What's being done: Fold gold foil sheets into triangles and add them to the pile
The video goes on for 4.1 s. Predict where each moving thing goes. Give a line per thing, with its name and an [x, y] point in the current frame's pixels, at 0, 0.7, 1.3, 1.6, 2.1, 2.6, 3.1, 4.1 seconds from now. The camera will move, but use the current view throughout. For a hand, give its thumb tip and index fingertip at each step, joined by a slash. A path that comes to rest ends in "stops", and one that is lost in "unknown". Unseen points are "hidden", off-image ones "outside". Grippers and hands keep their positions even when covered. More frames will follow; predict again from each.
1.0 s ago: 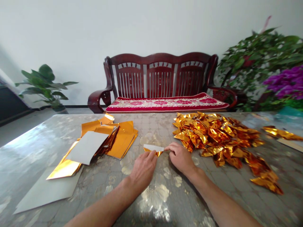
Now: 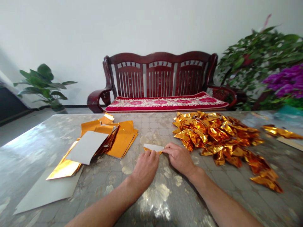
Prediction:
folded gold foil sheet: [154, 149] [153, 149] [153, 149] [158, 156] [157, 155] [157, 157] stops
left hand: [155, 162]/[158, 157] [153, 163]/[157, 159] [154, 163]/[158, 157] [154, 159]/[158, 161] [153, 157]/[150, 149] [154, 157]/[149, 153] [153, 157]/[149, 156] [151, 161]/[150, 162]
right hand: [169, 151]/[160, 152] [170, 149]/[164, 149] [164, 154]/[162, 157] [164, 153]/[166, 156] [163, 153]/[158, 146] [164, 153]/[160, 149] [164, 153]/[163, 153] [163, 153]/[162, 156]

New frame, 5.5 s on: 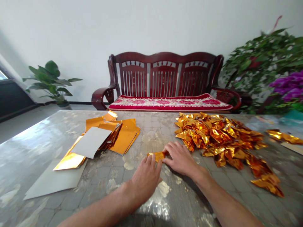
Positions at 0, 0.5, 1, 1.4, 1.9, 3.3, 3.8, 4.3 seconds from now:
folded gold foil sheet: [158, 156] [158, 156] [158, 157] [159, 158] [160, 161] [159, 147] [165, 155] [161, 163]
left hand: [161, 178]/[160, 161] [160, 177]/[159, 161] [159, 167]/[156, 166] [154, 157]/[153, 153] [154, 160]/[152, 158] [154, 153]/[155, 156] [168, 167]/[165, 152] [160, 150]/[158, 153]
right hand: [163, 159]/[165, 154] [162, 159]/[165, 153] [163, 156]/[165, 154] [164, 155]/[165, 152] [166, 158]/[168, 156] [164, 145]/[165, 155] [167, 145]/[170, 154] [160, 152]/[165, 160]

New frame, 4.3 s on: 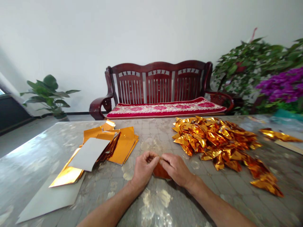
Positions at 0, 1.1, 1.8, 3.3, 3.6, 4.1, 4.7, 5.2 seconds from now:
folded gold foil sheet: [160, 170] [161, 167] [156, 153] stops
left hand: [158, 157]/[157, 160] [159, 157]/[156, 160] [150, 149]/[148, 153] stops
right hand: [159, 159]/[164, 167] [161, 158]/[165, 165] [167, 149]/[163, 149] [168, 148]/[167, 151] [169, 148]/[169, 153] [164, 152]/[162, 155] [165, 151]/[160, 146] [164, 153]/[162, 150]

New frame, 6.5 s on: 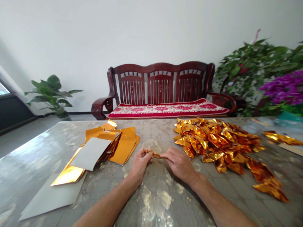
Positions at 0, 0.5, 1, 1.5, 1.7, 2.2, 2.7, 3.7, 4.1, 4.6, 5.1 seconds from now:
folded gold foil sheet: [156, 155] [154, 157] [156, 153] [157, 152] [156, 150] [155, 149] [156, 151] [157, 152] stops
left hand: [154, 153]/[151, 153] [150, 156]/[150, 152] [149, 154]/[151, 150] [151, 154]/[154, 148] [150, 154]/[153, 146] [149, 150]/[153, 146] [153, 151]/[155, 149] [153, 148]/[155, 154] stops
right hand: [165, 157]/[160, 158] [162, 160]/[159, 162] [164, 157]/[160, 150] [165, 152]/[158, 148] [164, 153]/[157, 148] [164, 152]/[157, 147] [162, 150]/[157, 149] [161, 148]/[160, 155] stops

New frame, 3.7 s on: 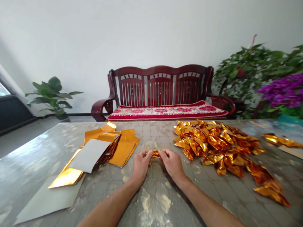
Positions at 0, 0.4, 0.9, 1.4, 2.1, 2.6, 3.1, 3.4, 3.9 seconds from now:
left hand: [153, 150]/[154, 156] [153, 150]/[153, 158] [153, 150]/[153, 159] [154, 150]/[153, 158] [147, 145]/[155, 154] [152, 149]/[155, 152] [150, 152]/[154, 151] [151, 152]/[155, 152] [153, 151]/[155, 154]
right hand: [160, 150]/[159, 157] [160, 151]/[158, 158] [160, 152]/[157, 157] [160, 151]/[157, 157] [163, 148]/[159, 155] [162, 149]/[159, 155] [161, 152]/[157, 150] stops

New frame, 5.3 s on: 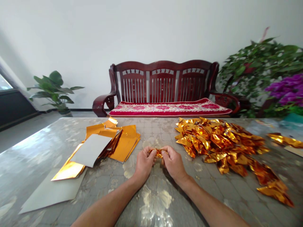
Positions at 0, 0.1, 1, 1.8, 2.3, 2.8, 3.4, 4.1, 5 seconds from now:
folded gold foil sheet: [159, 153] [158, 153] [157, 147] [159, 149] [159, 149] [157, 153] [159, 153] [164, 146] [162, 147]
left hand: [157, 150]/[157, 153] [158, 150]/[157, 153] [153, 144]/[153, 149] [157, 147]/[158, 152] [156, 150]/[155, 147] [159, 152]/[161, 152] [159, 153]/[160, 155] [151, 144]/[152, 141] [157, 147]/[156, 147]
right hand: [162, 150]/[160, 153] [162, 150]/[160, 153] [171, 144]/[165, 145] [165, 148]/[162, 148] [165, 149]/[163, 149] [163, 152]/[161, 152] [162, 153]/[161, 155] [169, 145]/[168, 145] [168, 146]/[167, 146]

